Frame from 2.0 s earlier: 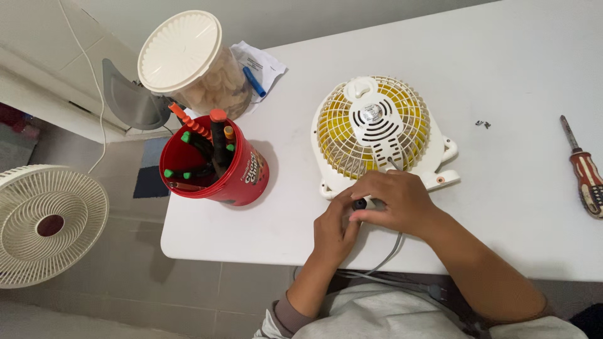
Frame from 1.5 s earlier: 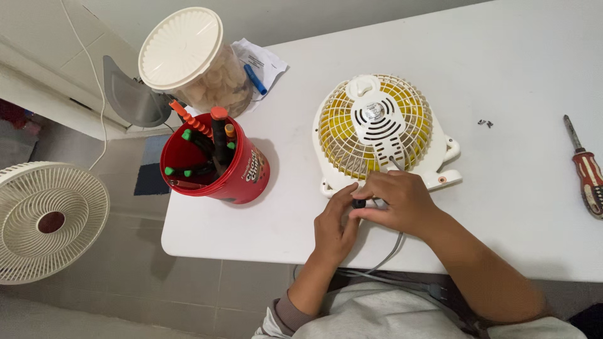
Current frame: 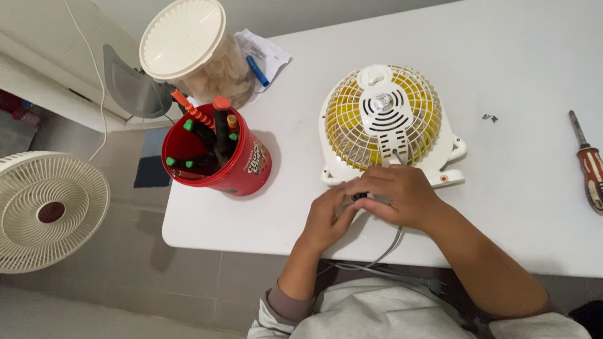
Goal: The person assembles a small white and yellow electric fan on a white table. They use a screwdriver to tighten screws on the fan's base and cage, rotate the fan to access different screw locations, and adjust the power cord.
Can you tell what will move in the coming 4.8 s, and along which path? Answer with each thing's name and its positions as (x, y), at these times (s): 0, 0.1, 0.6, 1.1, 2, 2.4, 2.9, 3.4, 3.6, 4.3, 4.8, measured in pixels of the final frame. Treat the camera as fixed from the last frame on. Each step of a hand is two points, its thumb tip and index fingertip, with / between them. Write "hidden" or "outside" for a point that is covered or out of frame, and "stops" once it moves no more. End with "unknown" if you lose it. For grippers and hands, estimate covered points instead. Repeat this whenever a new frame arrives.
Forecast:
small white and yellow fan: (386, 125) (386, 125) (387, 124) (386, 126) (387, 124) (389, 126) (394, 121) (411, 110) (409, 111) (409, 105) (409, 118)
black and yellow screwdriver: (360, 196) (361, 196) (357, 192) (419, 158) (578, 71) hidden hidden hidden hidden (507, 122) (429, 188)
left hand: (358, 206)/(358, 186) (354, 208)/(347, 181) (352, 206)/(350, 189) (353, 206)/(348, 190) (317, 181)/(308, 163) (405, 217)/(395, 198) (367, 204)/(370, 193) (359, 184)/(362, 180) (362, 187)/(362, 180) (378, 190)/(374, 181) (390, 189)/(386, 180)
right hand: (357, 207)/(353, 190) (354, 209)/(355, 191) (343, 202)/(368, 184) (371, 203)/(364, 194) outside (506, 116)/(507, 115) (497, 118)/(500, 116) (499, 121)/(496, 119) (499, 123)/(498, 122) (485, 124)/(483, 122) (403, 182)/(398, 180)

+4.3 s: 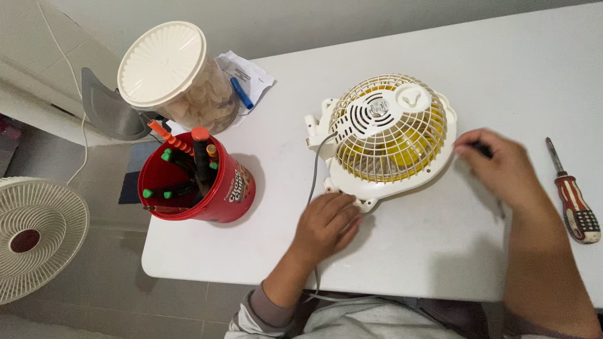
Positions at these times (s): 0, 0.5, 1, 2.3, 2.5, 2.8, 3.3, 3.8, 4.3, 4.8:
black and yellow screwdriver: (482, 151) (411, 215) (431, 207) (429, 202) (428, 201) (425, 198) (409, 202) (458, 175) stops
grey power cord: (312, 186) (312, 186) (312, 186) (306, 229) (307, 229) (300, 219) (302, 214) stops
left hand: (359, 219)/(355, 210) (373, 217)/(367, 209) (350, 207)/(347, 200) (388, 264)/(393, 251) (388, 270)/(392, 259) (349, 311)/(351, 306) (361, 243)/(370, 232) (364, 213)/(364, 207) (363, 214)/(365, 211) (361, 215)/(359, 212)
right hand: (462, 153)/(460, 150) (385, 209)/(381, 206) (407, 195)/(404, 193) (404, 190)/(401, 188) (403, 191)/(400, 188) (398, 197)/(397, 192) (387, 203)/(387, 195) (431, 171)/(434, 170) stops

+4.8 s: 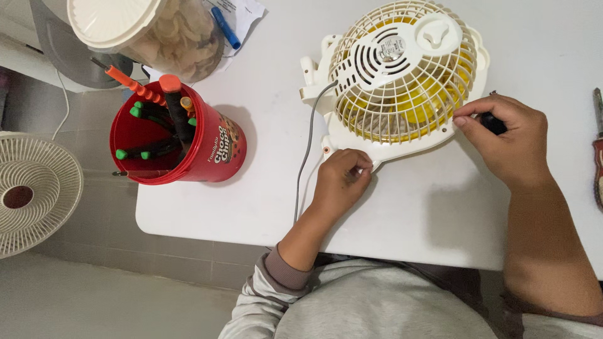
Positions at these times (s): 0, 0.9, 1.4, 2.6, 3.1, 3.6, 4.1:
black and yellow screwdriver: (492, 123) (467, 138) hidden (448, 135) (405, 147) (413, 142) (393, 156)
right hand: (458, 119)/(460, 117) (446, 137)/(444, 128) (439, 137)/(443, 129) (458, 128)/(466, 115) (401, 153)/(421, 123) (411, 150)/(435, 121) (388, 168)/(407, 141)

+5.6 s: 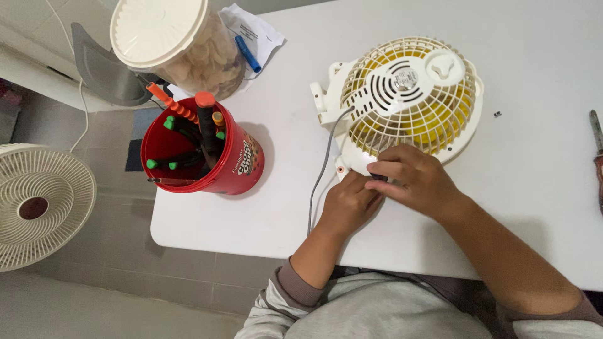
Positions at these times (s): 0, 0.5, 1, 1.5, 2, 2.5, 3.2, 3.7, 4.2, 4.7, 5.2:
right hand: (369, 186)/(373, 165) (375, 191)/(382, 175) (372, 190)/(380, 175) (380, 185)/(387, 172) (386, 189)/(394, 168) (392, 189)/(397, 174) (378, 195)/(389, 180) (378, 195)/(389, 174) (383, 198)/(392, 181) (391, 191)/(388, 178) (382, 193)/(388, 176)

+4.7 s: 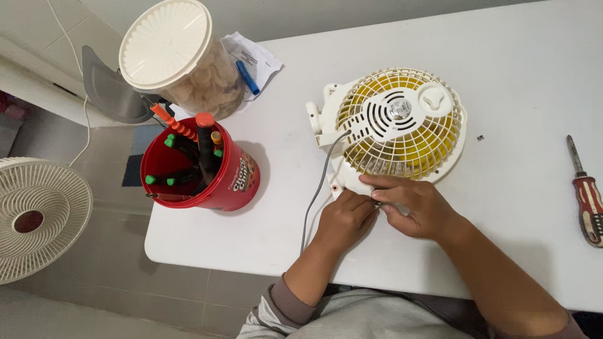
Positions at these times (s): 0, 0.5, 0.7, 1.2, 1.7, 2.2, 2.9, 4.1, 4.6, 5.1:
left hand: (373, 211)/(375, 206) (374, 211)/(372, 207) (375, 210)/(374, 207) (375, 211)/(373, 207) (375, 211)/(372, 209) (375, 212)/(375, 206) (375, 213)/(373, 208) (375, 212)/(372, 206) (376, 213)/(374, 205) (351, 194)/(344, 165)
right hand: (383, 207)/(379, 195) (374, 209)/(379, 192) (378, 206)/(377, 193) (379, 209)/(380, 194) (379, 205)/(379, 193) (375, 212)/(379, 198) (382, 212)/(384, 194) (384, 214)/(381, 196) (374, 215)/(374, 196) (391, 209)/(373, 194)

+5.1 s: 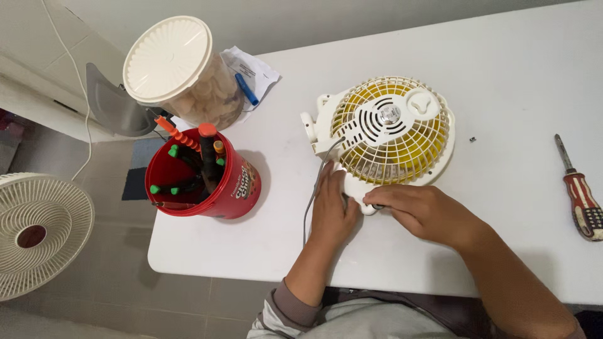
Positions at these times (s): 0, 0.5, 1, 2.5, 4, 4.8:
left hand: (349, 199)/(341, 171) (349, 201)/(340, 171) (347, 202)/(341, 171) (350, 202)/(341, 170) (375, 220)/(342, 174) (375, 220)/(345, 175)
right hand: (388, 212)/(370, 197) (402, 212)/(387, 201) (376, 218)/(391, 205) (389, 214)/(393, 215) (387, 215)/(384, 208) (357, 203)/(372, 213)

